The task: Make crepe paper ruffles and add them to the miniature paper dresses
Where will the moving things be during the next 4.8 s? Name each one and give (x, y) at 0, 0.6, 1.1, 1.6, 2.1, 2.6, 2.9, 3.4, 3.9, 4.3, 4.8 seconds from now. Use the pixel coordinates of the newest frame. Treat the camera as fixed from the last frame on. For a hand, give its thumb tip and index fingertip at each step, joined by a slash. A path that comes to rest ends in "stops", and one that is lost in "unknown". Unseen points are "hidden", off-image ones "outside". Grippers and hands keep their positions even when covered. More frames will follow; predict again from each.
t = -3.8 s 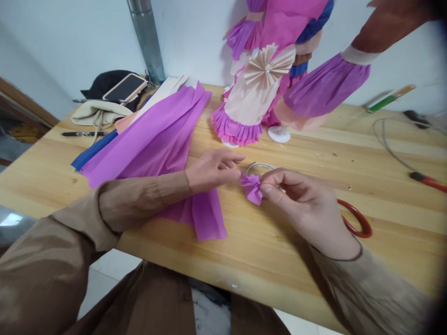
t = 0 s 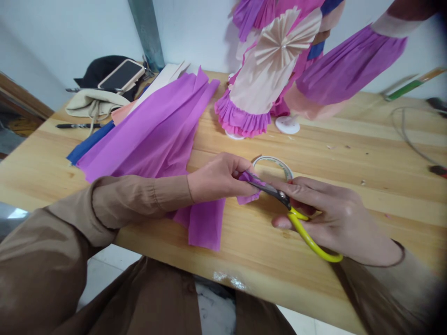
scissors with red and yellow handles: (292, 208) (292, 209) (329, 179) (342, 190) (351, 190) stops
small purple crepe paper ruffle: (248, 188) (248, 188) (250, 185) (252, 177) (253, 172) (245, 172) (241, 167) (238, 158) (235, 148) (235, 127) (237, 123)
left hand: (262, 197)/(262, 195) (260, 195)/(260, 194) (264, 189)/(261, 188) (260, 162)/(251, 166) (259, 161)/(253, 160) (250, 148)/(249, 155) (245, 161)/(244, 163) (241, 149)/(236, 153) (238, 136)/(239, 137) (232, 127)/(228, 129) (233, 118)/(232, 123)
right hand: (271, 218)/(262, 184) (274, 215)/(267, 193) (300, 181)/(310, 165) (335, 175)/(334, 173) (262, 164)/(265, 171) (252, 169)/(261, 182) (249, 162)/(253, 173) (252, 143)/(248, 146) (244, 147)/(250, 153) (240, 125)/(241, 131) (242, 126)/(238, 121)

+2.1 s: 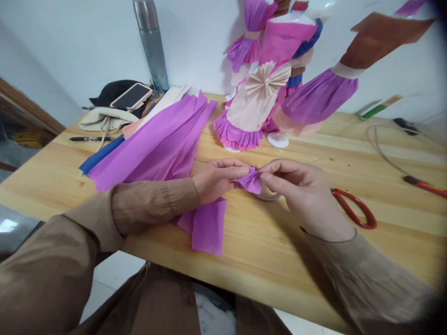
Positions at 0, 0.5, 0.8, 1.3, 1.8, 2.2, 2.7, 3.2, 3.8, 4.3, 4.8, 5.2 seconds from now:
small purple crepe paper ruffle: (250, 181) (244, 180) (240, 177) (237, 168) (234, 161) (233, 142) (235, 139) (241, 142) (243, 151) (244, 154) (238, 154) (236, 151)
left hand: (254, 171)/(250, 171) (247, 161)/(246, 166) (243, 171)/(242, 173) (239, 161)/(235, 164) (236, 150)/(237, 151) (231, 142)/(228, 144) (231, 134)/(230, 138) (235, 145)/(232, 147) (241, 146)/(238, 153) (236, 145)/(234, 154) (237, 150)/(235, 153) (234, 146)/(232, 148)
right hand: (257, 174)/(260, 180) (249, 178)/(258, 190) (246, 172)/(250, 182) (249, 156)/(245, 158) (241, 159)/(247, 164) (238, 141)/(238, 146) (240, 142)/(236, 137) (253, 142)/(252, 138) (247, 149)/(254, 156) (239, 156)/(248, 161) (245, 155)/(250, 158) (244, 156)/(249, 161)

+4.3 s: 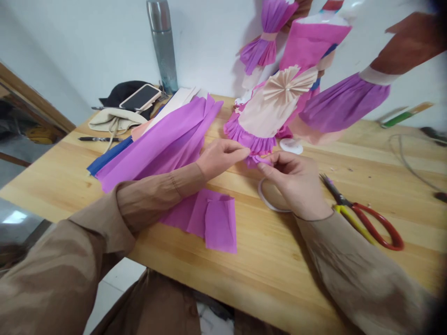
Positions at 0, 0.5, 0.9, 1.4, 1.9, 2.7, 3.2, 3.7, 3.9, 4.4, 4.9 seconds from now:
small purple crepe paper ruffle: (257, 161) (251, 161) (249, 158) (249, 160) (246, 161) (245, 170) (242, 174) (240, 172) (240, 172) (245, 168) (249, 154)
left hand: (248, 151)/(246, 161) (249, 156)/(248, 160) (246, 152)/(244, 155) (248, 154)/(247, 158) (249, 153)/(247, 158) (251, 151)/(247, 165) (266, 139)/(244, 166) (258, 140)/(246, 167) (256, 141)/(246, 168) (240, 136)/(248, 159) (247, 151)/(243, 163)
right hand: (252, 164)/(261, 169) (258, 163)/(263, 166) (258, 164)/(262, 170) (251, 167)/(257, 153) (261, 166)/(254, 163) (252, 163)/(247, 161) (254, 167)/(253, 176) (251, 166)/(250, 172) (251, 168)/(255, 178) (258, 164)/(261, 171) (258, 151)/(258, 156)

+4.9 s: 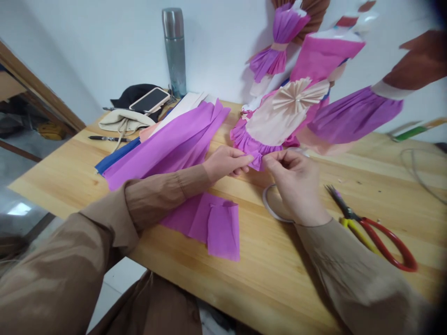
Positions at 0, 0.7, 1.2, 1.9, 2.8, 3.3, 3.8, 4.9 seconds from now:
scissors with red and yellow handles: (361, 227) (361, 227) (361, 227) (361, 227) (361, 227) (361, 227) (361, 227) (374, 230)
small purple crepe paper ruffle: (256, 161) (251, 162) (254, 164) (255, 161) (255, 168) (263, 180) (239, 203) (246, 191)
thin white tape roll: (281, 203) (281, 203) (281, 203) (281, 203) (281, 203) (281, 203) (297, 221) (260, 193)
left hand: (253, 158)/(249, 170) (254, 161)/(254, 171) (257, 165)/(254, 175) (266, 169)/(258, 165) (265, 166)/(254, 171) (280, 179)/(261, 185) (255, 199)/(241, 206) (268, 189)/(259, 195)
right hand: (264, 158)/(265, 164) (265, 154)/(259, 159) (274, 155)/(270, 153) (260, 162)/(265, 170) unknown

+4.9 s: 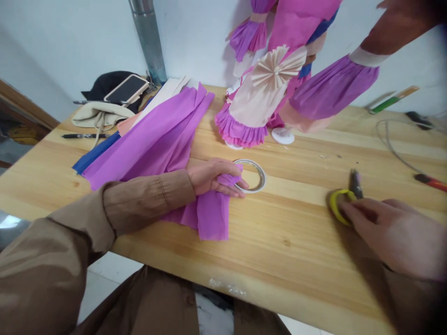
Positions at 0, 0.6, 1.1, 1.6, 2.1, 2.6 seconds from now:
scissors with red and yellow handles: (351, 199) (316, 199) (246, 217) (241, 218) stops
small purple crepe paper ruffle: (231, 176) (218, 186) (209, 185) (215, 185) (217, 189) (216, 189)
left hand: (251, 171)/(244, 179) (235, 185)/(222, 193) (225, 183)/(212, 191) (230, 192)/(214, 193) (231, 195)/(217, 198) (231, 199)/(222, 196)
right hand: (339, 199)/(344, 212) (320, 215)/(294, 178) (235, 229)/(241, 209) (229, 233)/(224, 196) (233, 223)/(226, 199) (234, 219)/(227, 197)

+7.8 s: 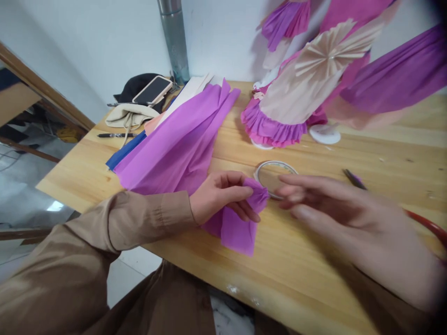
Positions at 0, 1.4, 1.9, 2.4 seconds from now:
small purple crepe paper ruffle: (256, 195) (256, 192) (251, 190) (248, 185)
left hand: (264, 191)/(258, 194) (260, 183)/(253, 194) (267, 202)/(262, 194) (267, 199)/(261, 166)
right hand: (282, 205)/(271, 181) (262, 182)/(268, 192) (258, 184)/(264, 192) (259, 184)/(263, 193)

